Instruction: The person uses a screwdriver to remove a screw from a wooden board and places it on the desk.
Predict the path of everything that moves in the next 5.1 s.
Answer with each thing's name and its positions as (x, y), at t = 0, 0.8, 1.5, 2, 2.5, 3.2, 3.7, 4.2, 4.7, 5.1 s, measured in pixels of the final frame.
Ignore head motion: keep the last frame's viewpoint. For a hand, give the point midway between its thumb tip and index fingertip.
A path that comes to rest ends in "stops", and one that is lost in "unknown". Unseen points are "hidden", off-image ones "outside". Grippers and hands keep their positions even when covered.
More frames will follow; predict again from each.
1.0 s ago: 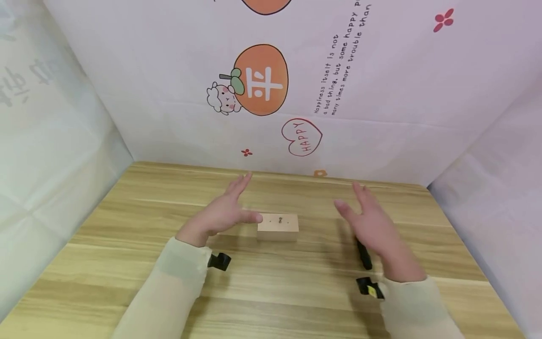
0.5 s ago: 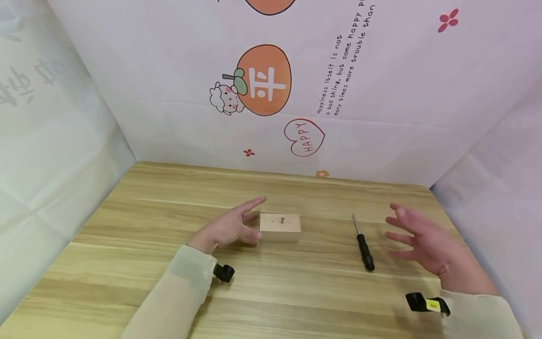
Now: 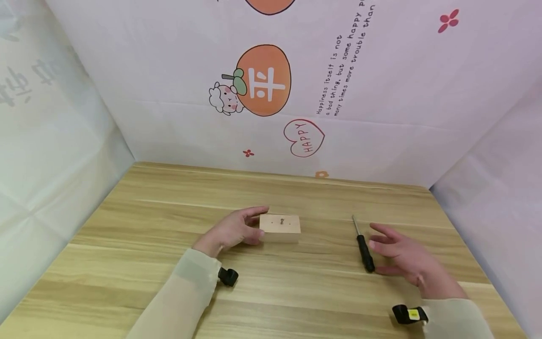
black-handled screwdriver: (362, 248) (359, 246) (355, 237) (356, 218) (367, 198) (369, 197) (343, 186) (317, 190) (299, 197) (297, 198)
right hand: (375, 234) (360, 245) (362, 235) (366, 219) (391, 195) (383, 178) (358, 172) (332, 171) (313, 178) (308, 179)

